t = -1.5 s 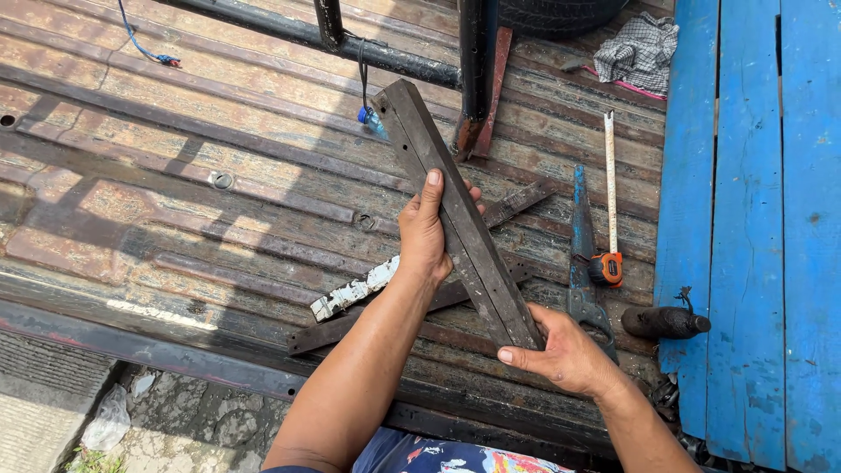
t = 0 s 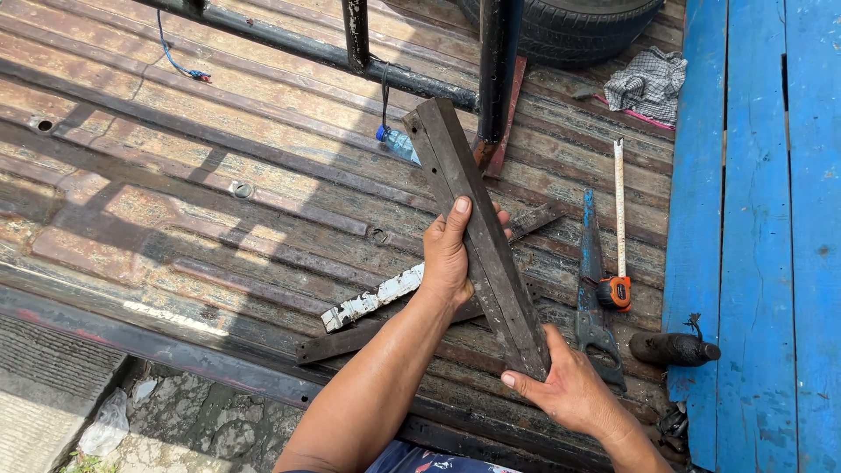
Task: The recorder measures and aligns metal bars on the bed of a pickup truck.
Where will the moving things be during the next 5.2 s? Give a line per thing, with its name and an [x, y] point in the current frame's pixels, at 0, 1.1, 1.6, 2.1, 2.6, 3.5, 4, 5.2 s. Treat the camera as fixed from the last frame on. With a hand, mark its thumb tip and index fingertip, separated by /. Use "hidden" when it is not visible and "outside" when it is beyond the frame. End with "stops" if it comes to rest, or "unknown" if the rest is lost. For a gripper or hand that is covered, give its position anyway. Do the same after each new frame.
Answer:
long rusty metal angle bar: [489, 239] [494, 244] [494, 244] [472, 240] [495, 237] [645, 472] outside outside
left hand: [465, 199]/[490, 207] [468, 203]/[497, 210] [473, 204]/[499, 212] [420, 186]/[462, 191] [448, 193]/[493, 197] [520, 354]/[515, 341] [556, 458]/[531, 391] outside/[606, 397]
right hand: [500, 375]/[531, 330] [508, 382]/[537, 333] [509, 385]/[533, 340] [583, 338]/[534, 330] [589, 379]/[552, 366] outside outside outside

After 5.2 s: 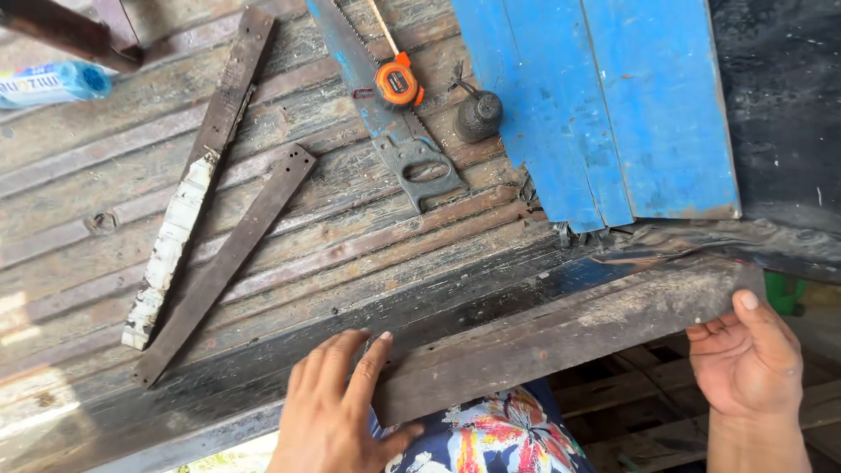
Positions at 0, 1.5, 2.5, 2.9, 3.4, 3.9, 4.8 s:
long rusty metal angle bar: [568, 336] [561, 353] [599, 323] [617, 312] [672, 318] [677, 328] [690, 338]
left hand: [408, 427]/[382, 332] [367, 407]/[386, 362] [633, 356]/[599, 281] [651, 353]/[608, 293] [659, 342]/[629, 293] [658, 347]/[619, 295] [660, 404]/[698, 300]
right hand: [745, 296]/[723, 287] [759, 310]/[731, 290] [763, 272]/[726, 258] [740, 269]/[734, 249] [757, 302]/[752, 271] [774, 314]/[764, 289] [758, 310]/[738, 282]

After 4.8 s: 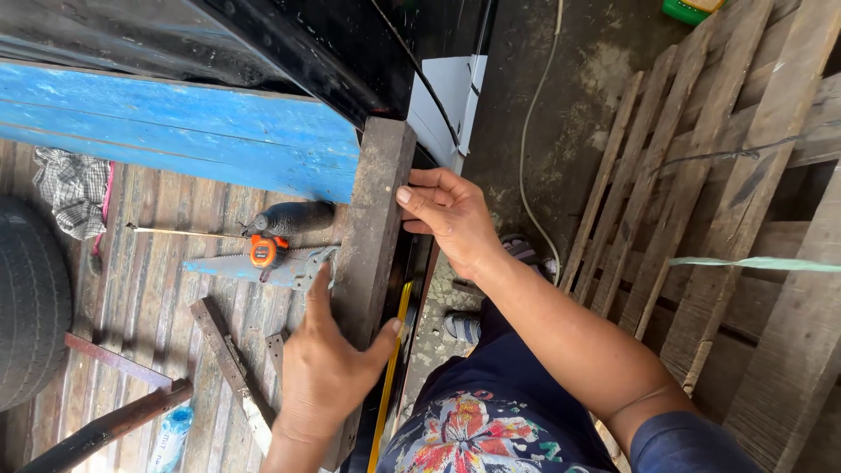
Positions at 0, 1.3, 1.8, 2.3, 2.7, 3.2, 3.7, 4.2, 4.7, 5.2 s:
long rusty metal angle bar: [368, 269] [379, 290] [358, 313] [365, 312] [370, 355] [332, 405] [261, 440] [303, 419] [298, 409] [188, 425]
left hand: [396, 322]/[325, 261] [397, 321]/[347, 298] [381, 329]/[345, 327] [375, 336]/[348, 321] [370, 443]/[331, 419] outside outside outside outside outside
right hand: [404, 192]/[402, 180] [443, 76]/[450, 37] [451, 204]/[464, 209] [401, 237]/[337, 244] [417, 245]/[370, 243] [388, 285]/[333, 277] [291, 388]/[255, 384] [329, 382]/[307, 371] [323, 380]/[300, 355] [236, 430]/[245, 406]

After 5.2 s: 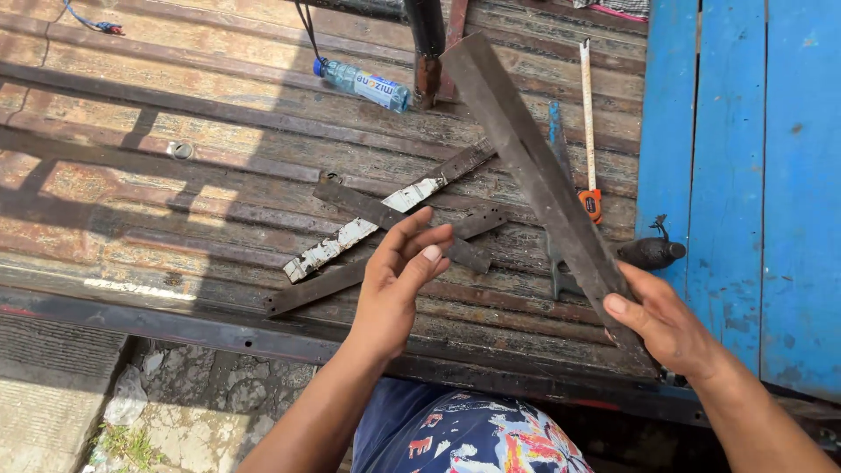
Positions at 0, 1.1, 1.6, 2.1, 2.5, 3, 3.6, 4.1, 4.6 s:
long rusty metal angle bar: [549, 197] [638, 415] [683, 405] [700, 405] [700, 405] [692, 412] [680, 417] [669, 420] [662, 418]
left hand: [432, 250]/[427, 213] [511, 400]/[514, 363] [576, 404]/[573, 368] [573, 395]/[576, 356] [568, 397]/[570, 356] [559, 400]/[573, 368] [535, 401]/[557, 365] [510, 396]/[538, 363] [504, 398]/[531, 367]
right hand: [602, 313]/[582, 286] [712, 459]/[750, 442] [776, 447]/outside [840, 460]/outside [835, 450]/[823, 446] [829, 455]/[821, 456] [819, 462]/[816, 467] outside/[819, 470] [827, 470]/[809, 467]

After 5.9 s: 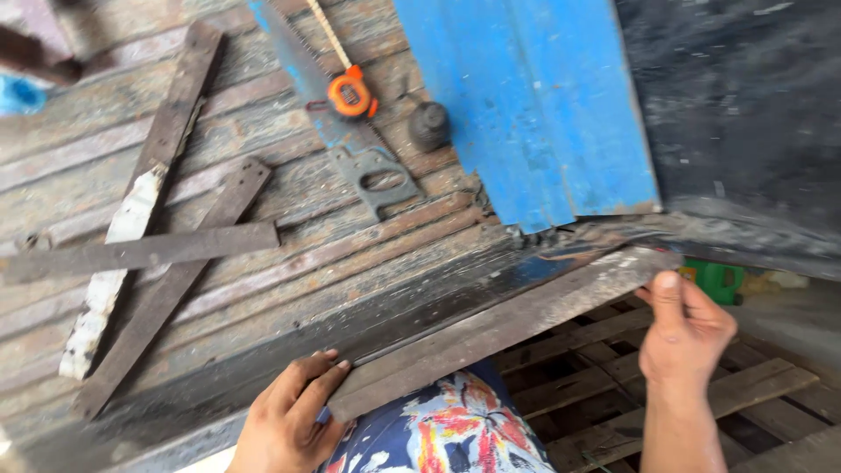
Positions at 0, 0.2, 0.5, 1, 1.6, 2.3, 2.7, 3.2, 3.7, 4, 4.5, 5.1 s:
long rusty metal angle bar: [506, 328] [505, 332] [502, 334] [503, 324] [522, 332] [497, 357] [499, 347] [490, 339] [488, 327] [489, 321] [499, 317] [530, 315]
left hand: [338, 419]/[342, 365] [334, 427]/[345, 370] [330, 421]/[344, 370] [343, 410]/[341, 366] [377, 409]/[353, 370] [347, 433]/[312, 408] [357, 428]/[323, 398] [360, 414]/[329, 385] [359, 410]/[328, 376] [356, 415]/[331, 380] [367, 406]/[338, 372] [371, 414]/[343, 367]
right hand: [665, 276]/[655, 272] [669, 277]/[656, 275] [666, 275]/[646, 291] [667, 264]/[648, 283] [623, 303]/[650, 277] [641, 311]/[625, 289] [628, 303]/[612, 281] [611, 300]/[595, 277] [718, 281]/[720, 269] [650, 269]/[659, 250] [646, 264]/[659, 253] [663, 267]/[677, 262]

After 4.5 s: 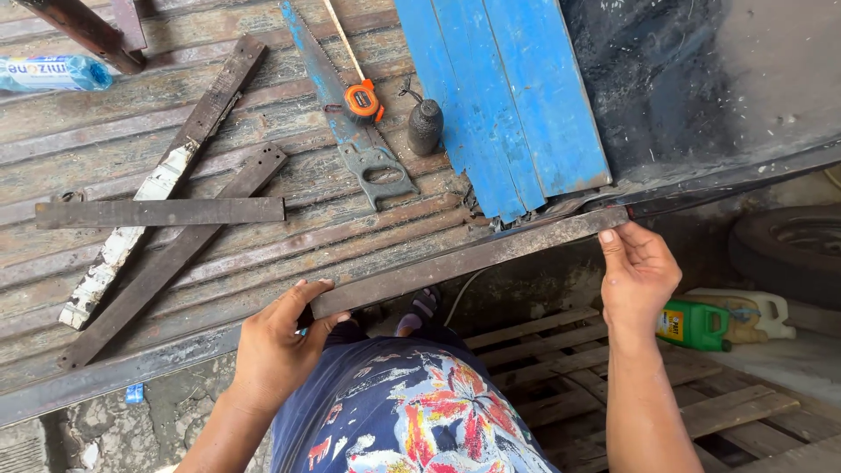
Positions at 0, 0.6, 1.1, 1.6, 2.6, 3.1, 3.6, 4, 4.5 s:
long rusty metal angle bar: [469, 259] [495, 255] [494, 259] [482, 257] [480, 248] [484, 248] [495, 252] stops

